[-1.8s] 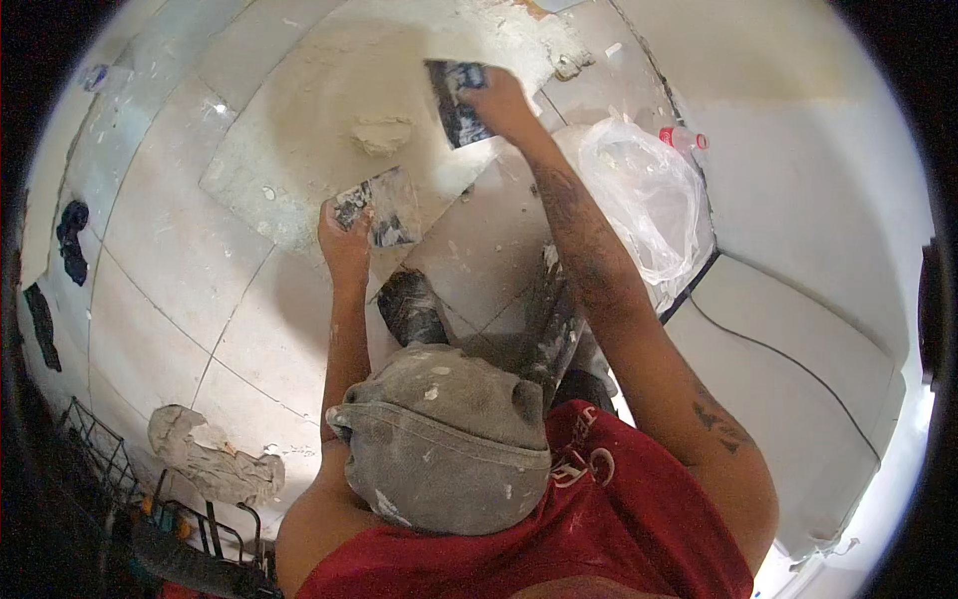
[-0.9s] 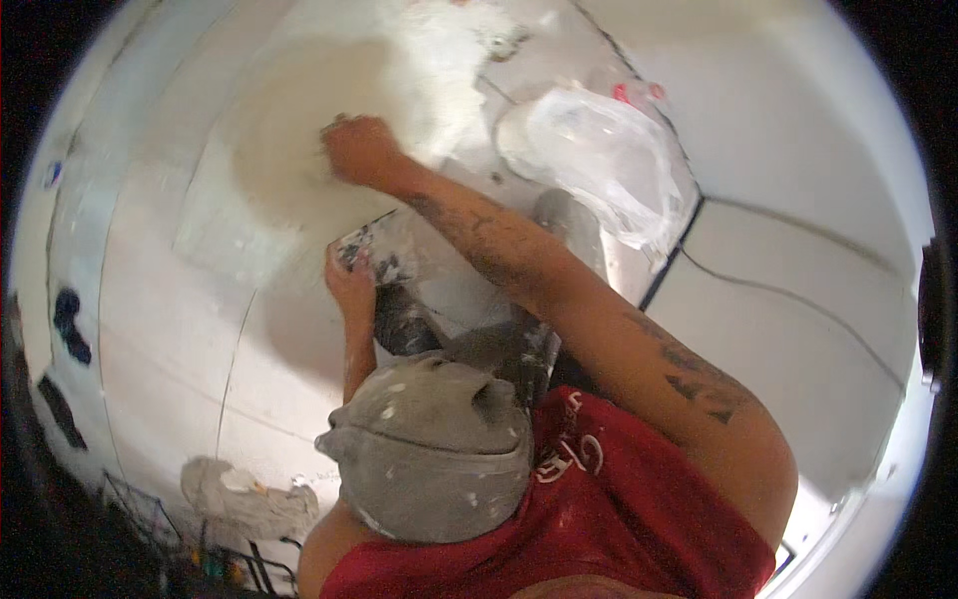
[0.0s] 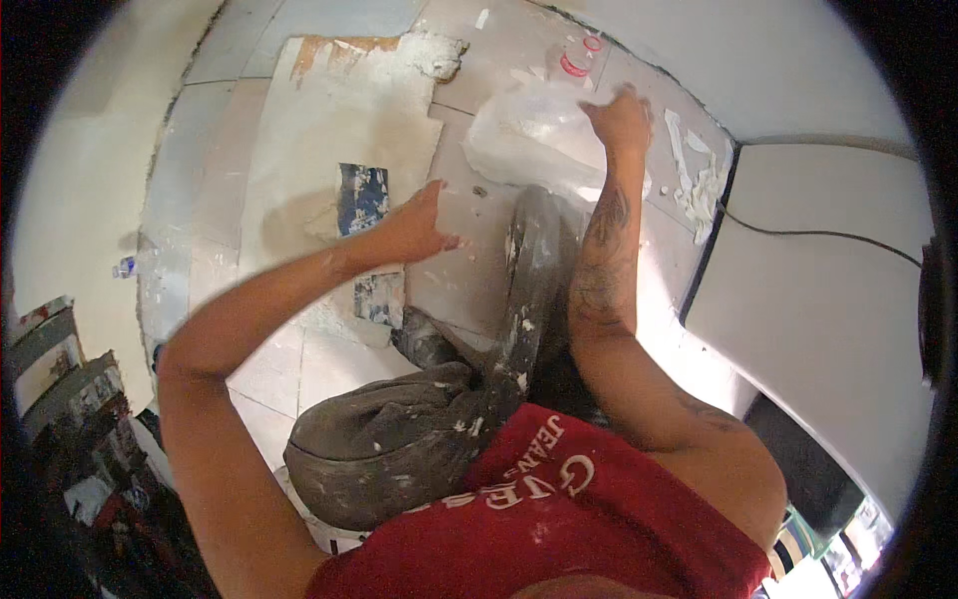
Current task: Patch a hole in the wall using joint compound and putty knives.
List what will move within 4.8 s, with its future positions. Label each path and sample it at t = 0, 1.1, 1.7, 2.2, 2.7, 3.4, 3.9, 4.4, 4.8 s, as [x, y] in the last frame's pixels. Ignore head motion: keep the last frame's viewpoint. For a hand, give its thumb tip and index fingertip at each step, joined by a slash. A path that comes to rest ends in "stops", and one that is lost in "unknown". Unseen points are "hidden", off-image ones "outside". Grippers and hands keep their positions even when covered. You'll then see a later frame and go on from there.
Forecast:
translucent plastic bag of powder: [546, 138] [435, 123] [472, 147] [503, 163] [516, 177] [444, 184] [445, 176] [429, 170] [438, 178]
left hand: [459, 236]/[447, 183] [336, 97]/[342, 74] [386, 160]/[384, 150] [387, 166]/[377, 142] [434, 180]/[422, 170] [388, 190]/[383, 175] [367, 199]/[351, 197] [363, 186]/[371, 174] [364, 181]/[377, 173]
right hand: [583, 102]/[614, 85] [503, 99]/[496, 102] [500, 86]/[493, 94] [520, 92]/[561, 77] [512, 128]/[536, 110] [475, 141]/[490, 102] [484, 138]/[505, 125] [499, 127]/[487, 126] [485, 142]/[485, 129]

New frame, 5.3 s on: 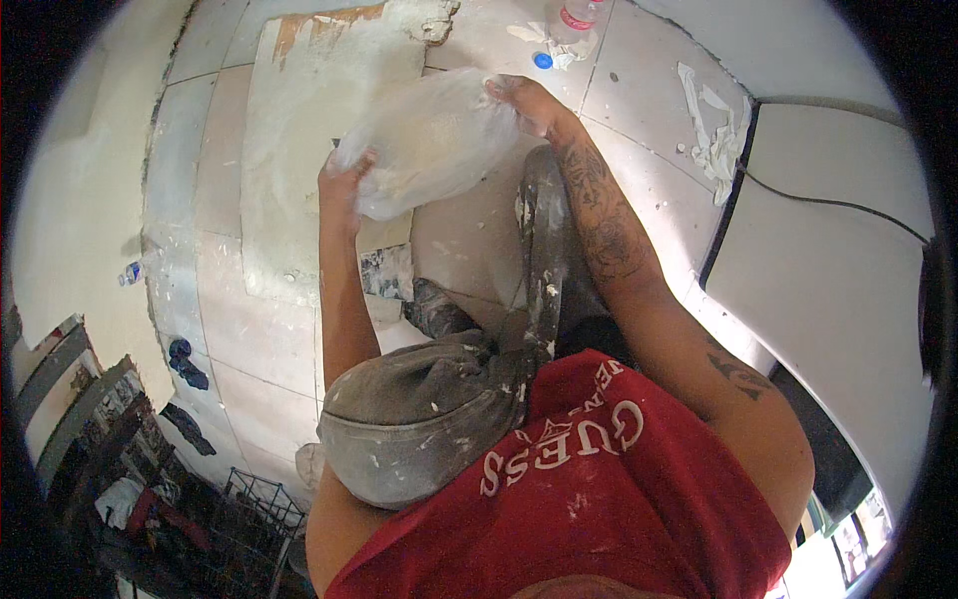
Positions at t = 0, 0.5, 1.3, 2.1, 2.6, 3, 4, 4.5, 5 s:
translucent plastic bag of powder: [430, 142] [427, 137] [421, 155] [423, 157] [426, 152] [423, 151] [418, 161] [375, 104] [343, 107]
left hand: [365, 155]/[363, 146] [375, 142]/[354, 133] [380, 181]/[337, 147] [375, 177]/[335, 141] [382, 192]/[373, 165] [369, 179]/[346, 156] [370, 213]/[369, 204] [328, 160]/[336, 149] [320, 165]/[323, 156]
right hand: [482, 104]/[484, 92] [459, 107]/[468, 90] [457, 132]/[458, 113] [450, 139]/[453, 122] [457, 122]/[462, 99] [455, 118]/[464, 89] [486, 86]/[473, 91] outside/[400, 14] [381, 40]/[398, 12]

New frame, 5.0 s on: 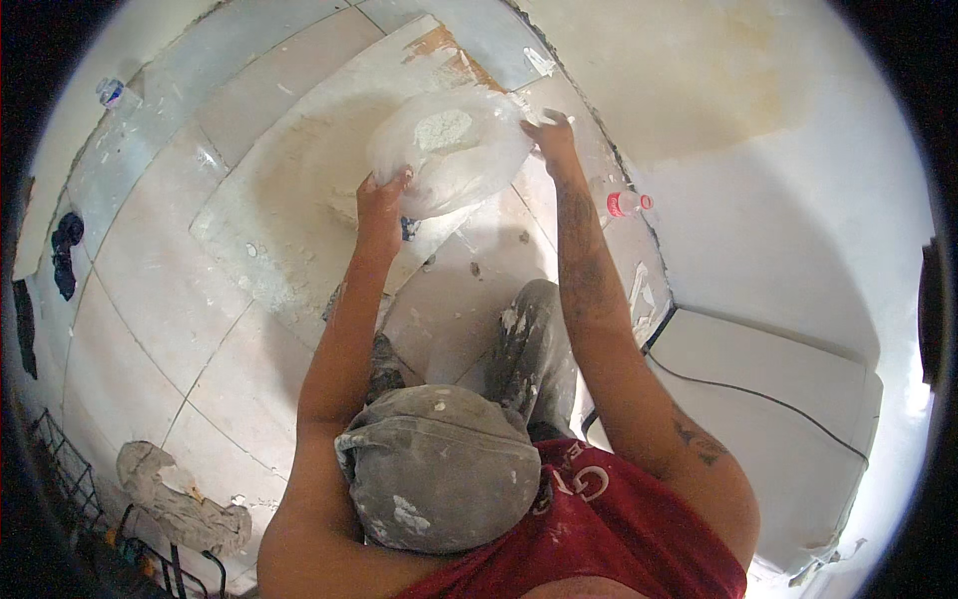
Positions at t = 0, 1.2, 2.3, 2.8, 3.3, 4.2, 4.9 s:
translucent plastic bag of powder: [449, 147] [449, 157] [390, 157] [365, 155] [358, 154] stops
left hand: [412, 177]/[412, 171] [458, 212]/[423, 163] [358, 106]/[346, 95] [324, 118]/[312, 107] [307, 129]/[295, 121] stops
right hand: [511, 125]/[529, 114] [482, 113]/[474, 108] [440, 139]/[448, 143] [420, 125]/[431, 109] [412, 119]/[425, 108] [427, 110]/[422, 107] [425, 134]/[439, 132]

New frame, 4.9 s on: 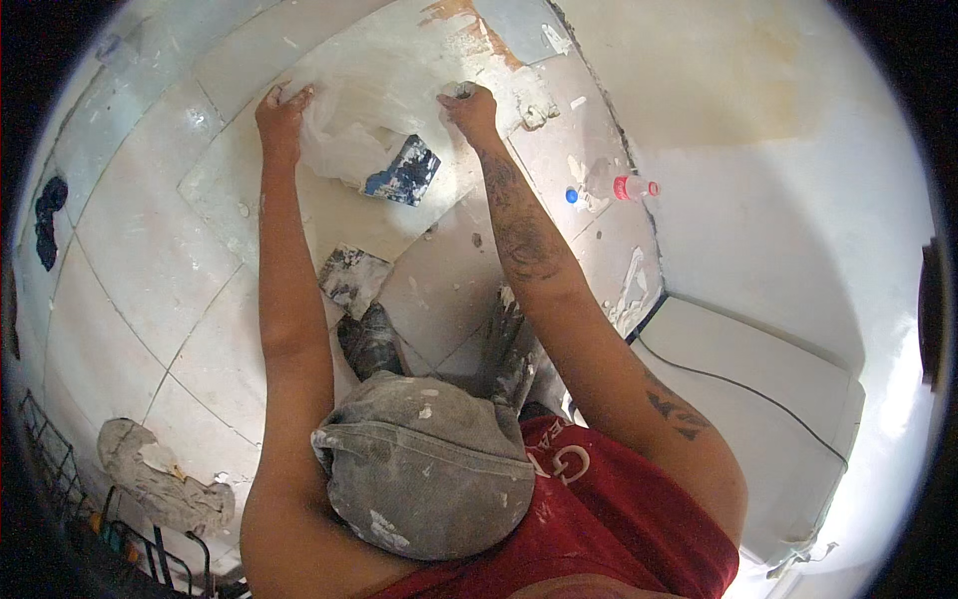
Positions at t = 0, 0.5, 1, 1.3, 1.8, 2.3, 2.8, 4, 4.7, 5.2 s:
translucent plastic bag of powder: [367, 120] [363, 122] [367, 116] [366, 118] [368, 120] [366, 107] [373, 107] [416, 95] [418, 94] [449, 71]
left hand: [313, 88]/[304, 81] [311, 88]/[301, 83] [316, 81]/[305, 79] [318, 84]/[307, 80] [308, 96]/[296, 81] [303, 101]/[292, 86] [304, 90]/[291, 77] [468, 164]/[473, 146] [481, 152]/[485, 133] [499, 82]/[501, 64]
right hand: [436, 99]/[451, 98] [432, 99]/[450, 88] [434, 65]/[449, 58] [427, 65]/[442, 53] [441, 100]/[446, 90] [427, 85]/[438, 79] [443, 57]/[460, 52] [432, 69]/[451, 46] [451, 63]/[460, 46] [468, 78]/[474, 61]

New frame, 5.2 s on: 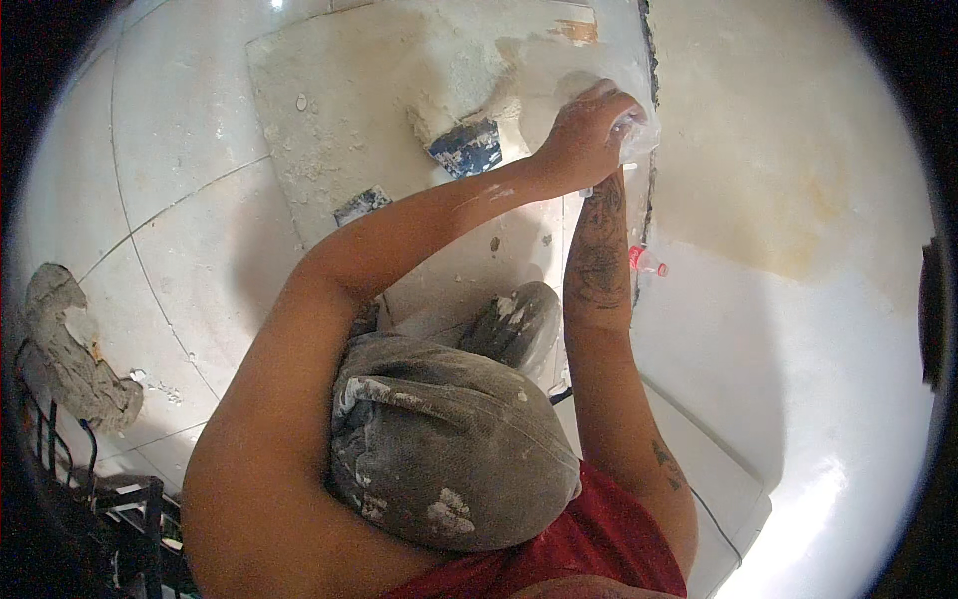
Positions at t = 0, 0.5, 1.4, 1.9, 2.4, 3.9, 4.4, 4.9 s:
blue putty scraper blade: [465, 147] [465, 147] [465, 147] [465, 147] [465, 147] [507, 160] [515, 166] [504, 162]
plaster-covered grey scraper blade: [362, 208] [362, 208] [362, 208] [362, 208] [362, 208] [362, 208] [372, 227] [360, 222]
translucent plastic bag of powder: [599, 97] [604, 95] [565, 234] [475, 275] [585, 319] [599, 335] stops
left hand: [621, 129]/[633, 117] [590, 143]/[602, 116] [508, 237]/[525, 191] [521, 251]/[527, 228] [451, 228]/[457, 205] [492, 188]/[492, 198] [360, 231]/[345, 201] [348, 223]/[318, 200]
right hand: [579, 104]/[590, 93] [581, 113]/[592, 101] [543, 234]/[542, 216] [493, 251]/[511, 224] [587, 338]/[600, 331] [513, 186]/[506, 187] [521, 191]/[514, 192] [515, 193]/[512, 200]

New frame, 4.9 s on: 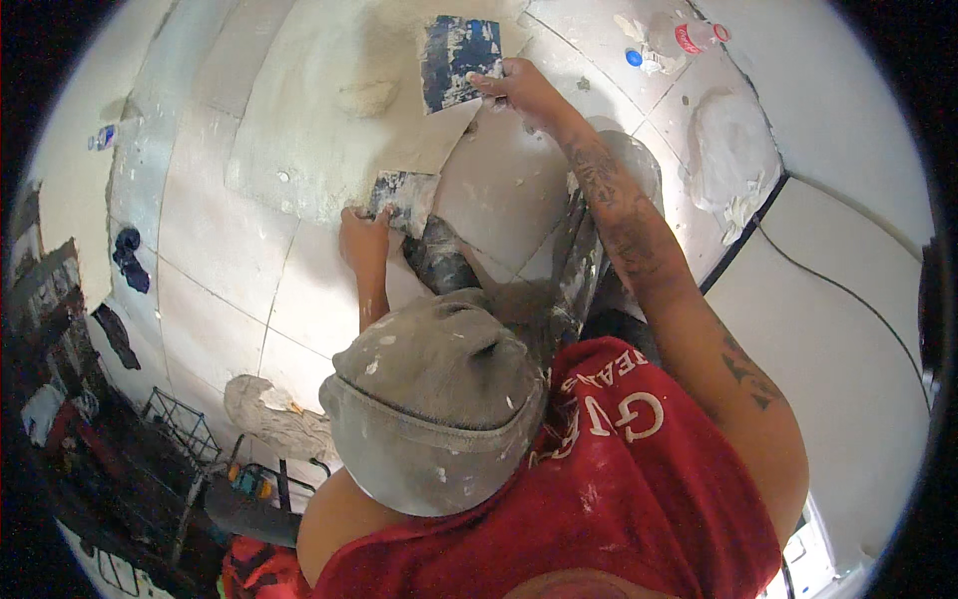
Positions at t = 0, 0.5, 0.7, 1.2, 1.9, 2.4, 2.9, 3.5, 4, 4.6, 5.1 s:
blue putty scraper blade: [460, 63] [463, 67] [462, 70] [472, 47] [480, 28] [476, 31] stops
plaster-covered grey scraper blade: [401, 202] [370, 211] [341, 197] [356, 194] stops
left hand: [388, 213]/[356, 216] [348, 218]/[339, 208] [328, 211]/[322, 204] [335, 97]/[342, 54] [341, 54]/[369, 30] [349, 50]/[369, 24] [358, 55]/[372, 31] [367, 47]/[369, 23] [377, 61]/[384, 31] [367, 66]/[370, 46] [368, 44]/[378, 19]
right hand: [473, 83]/[484, 88] [470, 85]/[480, 89] [467, 86]/[476, 90] [475, 63]/[484, 67] [490, 41]/[492, 48] [488, 42]/[495, 54] [483, 43]/[486, 50] stops

